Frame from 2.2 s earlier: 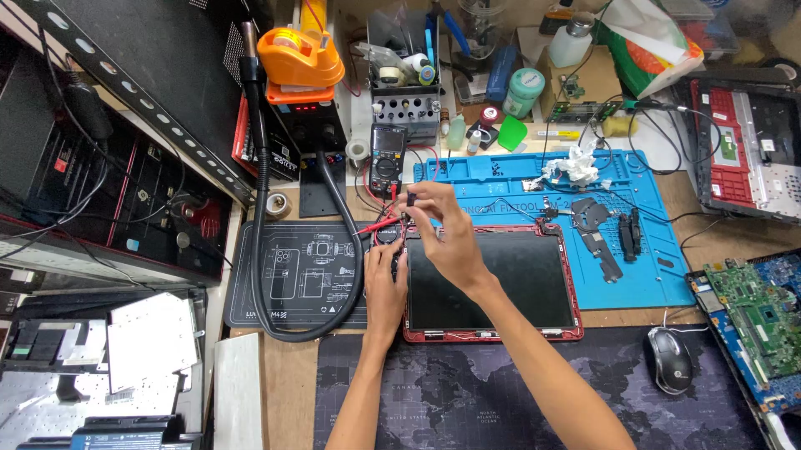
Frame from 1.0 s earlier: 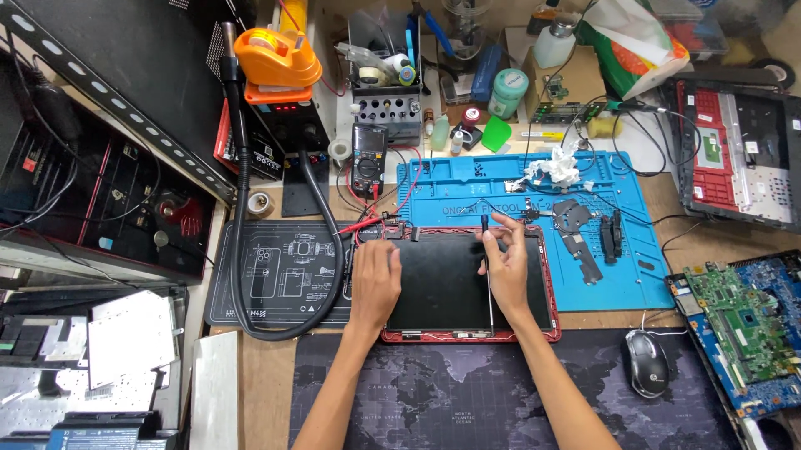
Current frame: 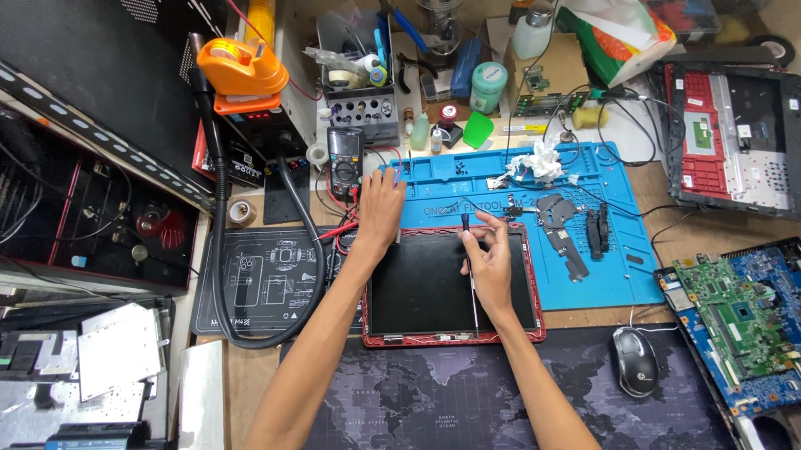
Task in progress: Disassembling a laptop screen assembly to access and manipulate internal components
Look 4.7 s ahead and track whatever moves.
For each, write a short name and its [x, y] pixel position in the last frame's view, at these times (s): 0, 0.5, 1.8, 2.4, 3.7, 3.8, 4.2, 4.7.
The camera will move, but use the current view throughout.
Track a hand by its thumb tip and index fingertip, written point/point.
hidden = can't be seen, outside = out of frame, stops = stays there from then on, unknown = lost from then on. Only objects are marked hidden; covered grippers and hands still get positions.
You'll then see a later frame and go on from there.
precision screwdriver: [472, 273] [459, 272] [321, 126] hidden hidden hidden hidden hidden
small dark metal hinge: [378, 232] [378, 232] [378, 232] [378, 232] [377, 232] [376, 233] [390, 251] [387, 259]
left hand: [391, 191]/[402, 186] [361, 241]/[364, 227] [367, 247]/[361, 227] [365, 248]/[369, 237] [367, 231]/[369, 223] [365, 227]/[367, 225] [374, 247]/[378, 243] [379, 262]/[384, 248]
right hand: [468, 235]/[478, 215] [471, 236]/[488, 214] [327, 133]/[328, 127] [348, 183]/[337, 174] [403, 262]/[400, 254] [404, 261]/[401, 253] [402, 264]/[405, 232] [398, 272]/[390, 267]

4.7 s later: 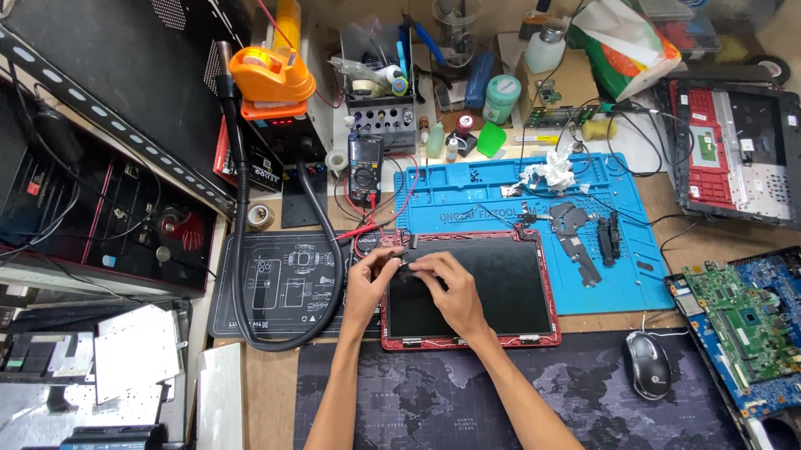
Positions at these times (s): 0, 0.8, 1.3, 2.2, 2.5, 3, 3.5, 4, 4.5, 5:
small dark metal hinge: [405, 259] [402, 263] [401, 268] [410, 266] [421, 258] [479, 191] [513, 165] [509, 173] stops
small dark metal hinge: [527, 217] [527, 217] [527, 217] [527, 217] [527, 217] [527, 217] [527, 217] [527, 217] [535, 215] [450, 278]
left hand: [398, 262]/[403, 248] [420, 282]/[414, 249] [417, 282]/[415, 257] [416, 275]/[416, 256] [412, 271]/[413, 252] [410, 265]/[413, 250] [408, 262]/[412, 248] [406, 260]/[413, 248] [409, 263]/[417, 254] [446, 287]/[451, 272]
right hand: [418, 271]/[410, 266] [419, 274]/[415, 275] [417, 275]/[413, 278] [420, 270]/[418, 269] [427, 262]/[437, 245] [475, 195]/[478, 189] [515, 172]/[514, 169] [532, 201]/[527, 199] [529, 223]/[533, 212] [446, 262]/[444, 255]

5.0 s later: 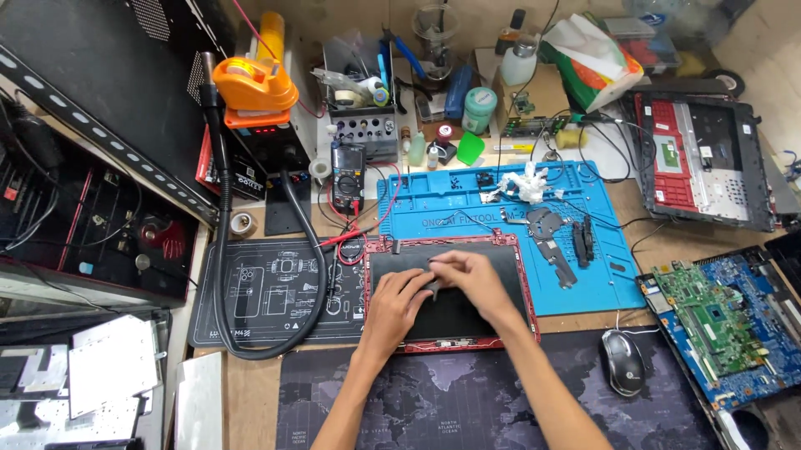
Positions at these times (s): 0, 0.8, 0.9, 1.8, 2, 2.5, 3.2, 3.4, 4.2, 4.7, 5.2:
small dark metal hinge: [433, 283] [428, 284] [429, 284] [422, 278] [423, 276] [422, 275] [422, 277] [423, 279] [424, 274] [434, 263] [487, 175]
left hand: [429, 290]/[434, 275] [425, 289]/[429, 290] [426, 289]/[428, 289] [426, 278]/[424, 280] [425, 280]/[424, 280] [422, 280]/[424, 277] [421, 281]/[428, 274] [419, 284]/[425, 278] [421, 286]/[420, 271] [379, 262]/[375, 252] [384, 263]/[378, 255]
right hand: [428, 266]/[426, 260] [430, 269]/[426, 268] [431, 269]/[427, 267] [427, 276]/[420, 268] [430, 275]/[422, 268] [429, 273]/[421, 274] [428, 275]/[419, 272] [427, 276]/[419, 276] [430, 274]/[426, 282] [443, 259]/[441, 257] [493, 167]/[490, 168]

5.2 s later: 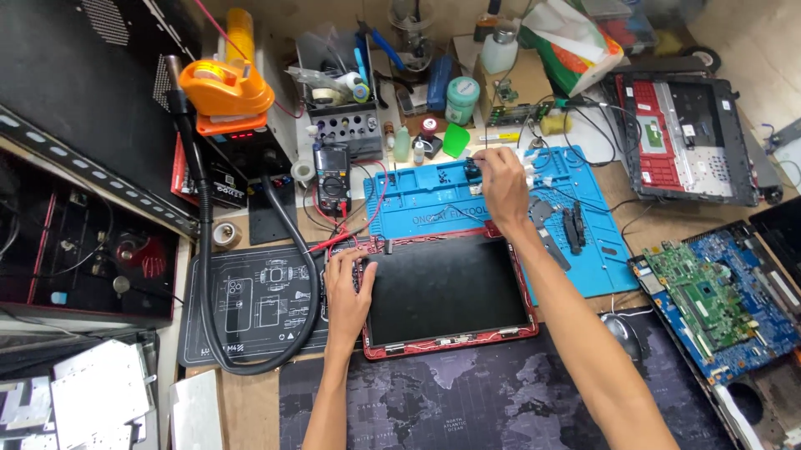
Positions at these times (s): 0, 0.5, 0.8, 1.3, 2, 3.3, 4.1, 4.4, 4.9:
laptop LCD panel: [447, 290] [447, 290] [447, 290] [447, 290] [441, 287] [430, 290] [434, 297] stops
red laptop lid cover: [448, 292] [448, 292] [448, 292] [448, 292] [441, 288] [428, 292] [433, 300] stops
left hand: [374, 265]/[368, 257] [373, 265]/[366, 258] [390, 260]/[384, 248] [433, 248]/[431, 236] [438, 229]/[428, 236] [374, 285]/[367, 274] [381, 299]/[369, 280] [375, 300]/[370, 281] [362, 279]/[370, 270]
right hand: [479, 159]/[475, 160] [458, 276]/[455, 262] [472, 362]/[460, 354] [476, 364]/[461, 342] [470, 368]/[464, 349] [478, 280]/[480, 265] stops

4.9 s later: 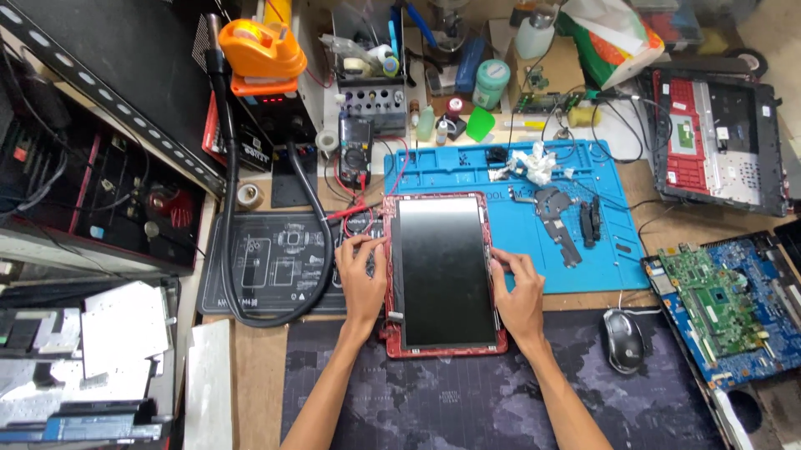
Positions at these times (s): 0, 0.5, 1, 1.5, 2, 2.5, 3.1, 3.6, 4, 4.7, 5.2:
laptop LCD panel: [446, 271] [444, 269] [445, 272] [444, 272] [445, 267] [424, 257] [379, 249] [360, 262] [355, 262] [366, 265] [373, 268]
left hand: [378, 248]/[387, 240] [389, 249]/[393, 238] [393, 249]/[394, 238] [392, 250]/[396, 244] [391, 249]/[396, 243] [381, 246]/[385, 239] [352, 230]/[371, 223] [357, 226]/[359, 225] [346, 249]/[343, 219] [358, 257]/[356, 225] [364, 258]/[362, 227]
right hand: [493, 263]/[490, 251] [495, 258]/[490, 246] [482, 242]/[484, 228] [481, 239]/[482, 228] [483, 230]/[482, 218] [464, 240]/[455, 211] [410, 267]/[400, 247] [413, 255]/[407, 240] [407, 255]/[404, 240] [394, 253]/[393, 235] [398, 255]/[396, 239]

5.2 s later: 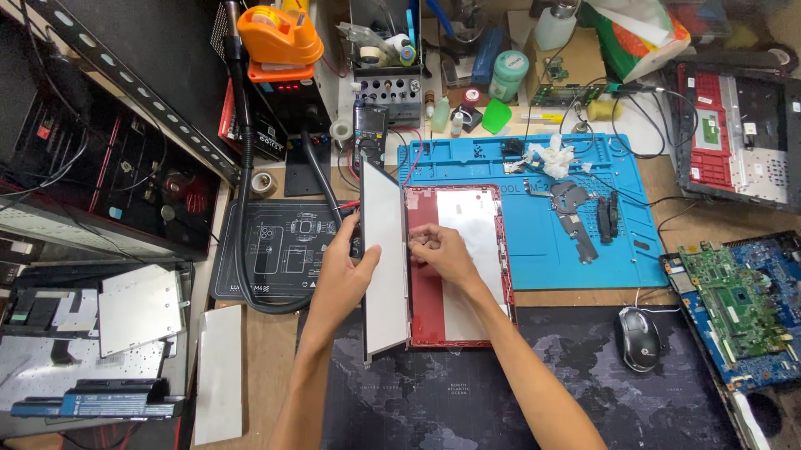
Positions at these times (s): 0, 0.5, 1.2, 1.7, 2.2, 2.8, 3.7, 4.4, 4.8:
laptop LCD panel: [384, 260] [380, 257] [369, 257] [369, 256] [367, 256] [369, 257] [371, 262] [364, 268] [326, 257]
left hand: [376, 250]/[374, 218] [374, 247]/[372, 214] [359, 242]/[356, 212] [360, 241]/[358, 211] [359, 241]/[356, 210] [359, 240]/[358, 210] [360, 246]/[357, 213] [348, 256]/[341, 219] [309, 246]/[292, 210]

